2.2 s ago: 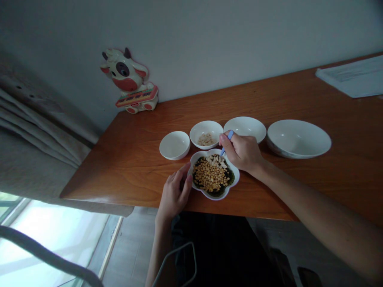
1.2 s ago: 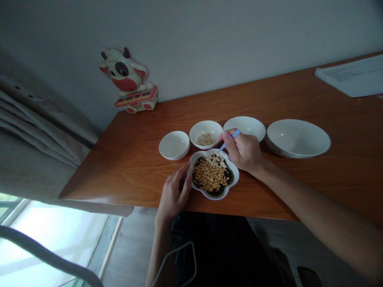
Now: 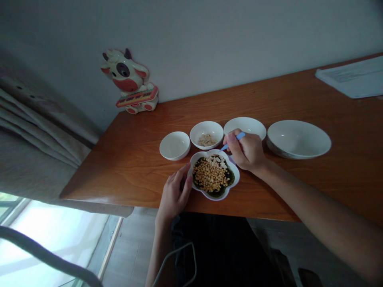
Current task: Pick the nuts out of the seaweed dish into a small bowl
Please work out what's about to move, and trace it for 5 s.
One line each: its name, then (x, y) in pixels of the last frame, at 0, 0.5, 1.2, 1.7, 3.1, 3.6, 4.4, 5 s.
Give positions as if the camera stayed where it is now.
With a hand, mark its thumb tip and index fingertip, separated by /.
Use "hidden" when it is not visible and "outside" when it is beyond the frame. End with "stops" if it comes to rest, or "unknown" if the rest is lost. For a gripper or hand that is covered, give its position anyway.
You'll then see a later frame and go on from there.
blue tweezers: (232, 143) (224, 147) (223, 146) (222, 147) (221, 152) (222, 140) (223, 129) (226, 125)
right hand: (228, 137)/(225, 148) (218, 142)/(223, 152) (216, 142)/(224, 152) (215, 147)/(220, 152) (218, 151)/(216, 155) (216, 142)/(216, 142) (219, 133)/(216, 129) (221, 129)/(220, 128)

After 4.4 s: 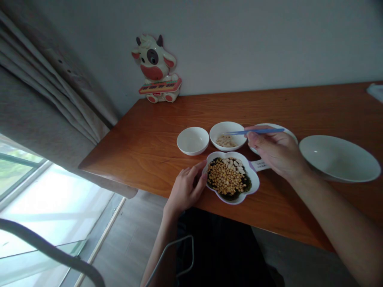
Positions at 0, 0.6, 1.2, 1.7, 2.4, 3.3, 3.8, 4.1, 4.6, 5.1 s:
blue tweezers: (254, 132) (259, 128) (260, 128) (258, 132) (248, 133) (232, 147) (231, 149) (232, 151) (235, 151) (239, 149)
right hand: (248, 135)/(244, 131) (252, 132)/(251, 130) (258, 127)/(254, 128) (253, 130)/(250, 135) (238, 141)/(234, 138) (225, 155)/(230, 157) (226, 157)/(231, 158) (226, 157)/(230, 159) (229, 156)/(225, 150) (233, 152)/(228, 151)

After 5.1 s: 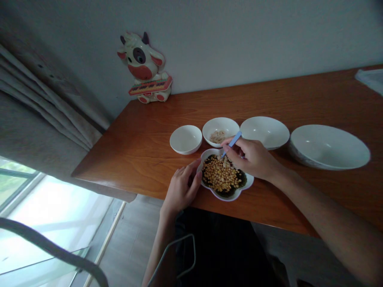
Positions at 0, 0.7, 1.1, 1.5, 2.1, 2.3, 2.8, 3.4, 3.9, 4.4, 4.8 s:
blue tweezers: (231, 145) (230, 145) (230, 146) (229, 148) (226, 149) (229, 146) (246, 132) (248, 134) (233, 145) (238, 136) (242, 142)
right hand: (225, 149)/(221, 147) (223, 148)/(225, 150) (223, 149)/(224, 149) (221, 151)/(223, 151) (219, 154)/(226, 156) (222, 150)/(224, 150) (236, 134)/(234, 133) (236, 136)/(234, 135) (227, 147)/(226, 147) (232, 138)/(229, 140) (232, 147)/(229, 147)

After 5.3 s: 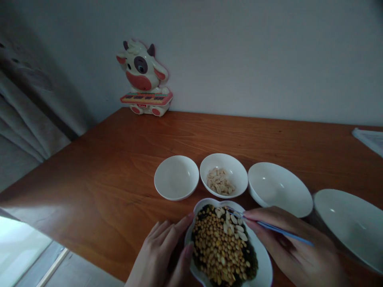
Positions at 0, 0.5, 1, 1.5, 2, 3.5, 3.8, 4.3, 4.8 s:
blue tweezers: (269, 226) (269, 220) (270, 218) (267, 213) (269, 211) (257, 215) (253, 216) (261, 209) (247, 156)
right hand: (255, 220)/(248, 221) (258, 217)/(248, 208) (259, 215)/(248, 212) (256, 218)/(251, 211) (257, 217)/(253, 212) (250, 218)/(244, 213) (248, 219)/(241, 215) (254, 213)/(245, 208) (242, 159)/(236, 161)

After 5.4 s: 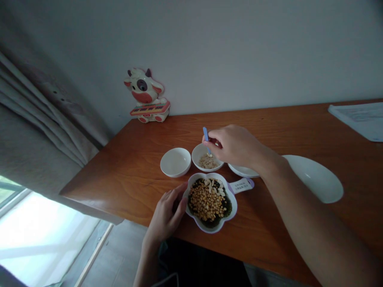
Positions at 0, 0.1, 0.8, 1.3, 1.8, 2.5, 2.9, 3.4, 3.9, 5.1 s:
blue tweezers: (207, 140) (207, 142) (214, 168) (214, 169) (213, 170) (213, 171) (216, 160) (216, 148) (217, 153) (214, 175)
right hand: (206, 142)/(210, 147) (205, 144)/(210, 148) (219, 168)/(223, 175) (220, 169)/(219, 176) (216, 173)/(216, 175) (216, 175)/(213, 174) (218, 161)/(217, 165) (217, 150)/(213, 151) (215, 156)/(216, 158) (218, 178)/(212, 182)

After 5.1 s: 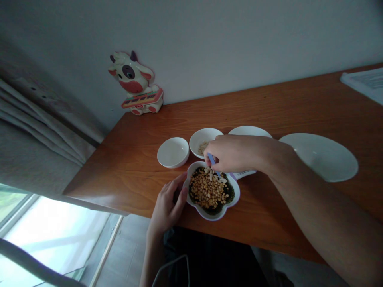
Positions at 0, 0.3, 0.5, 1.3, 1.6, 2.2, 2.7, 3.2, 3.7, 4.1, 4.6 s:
blue tweezers: (214, 163) (213, 164) (212, 161) (212, 140) (211, 142) (212, 141) (210, 142) (213, 153) (213, 161) (212, 162) (211, 163)
right hand: (217, 165)/(212, 169) (219, 166)/(213, 171) (217, 163)/(212, 167) (214, 142)/(208, 144) (213, 143)/(211, 148) (211, 142)/(214, 147) (207, 145)/(211, 151) (217, 155)/(218, 161) (217, 162)/(222, 167) (216, 164)/(221, 170) (212, 165)/(214, 168)

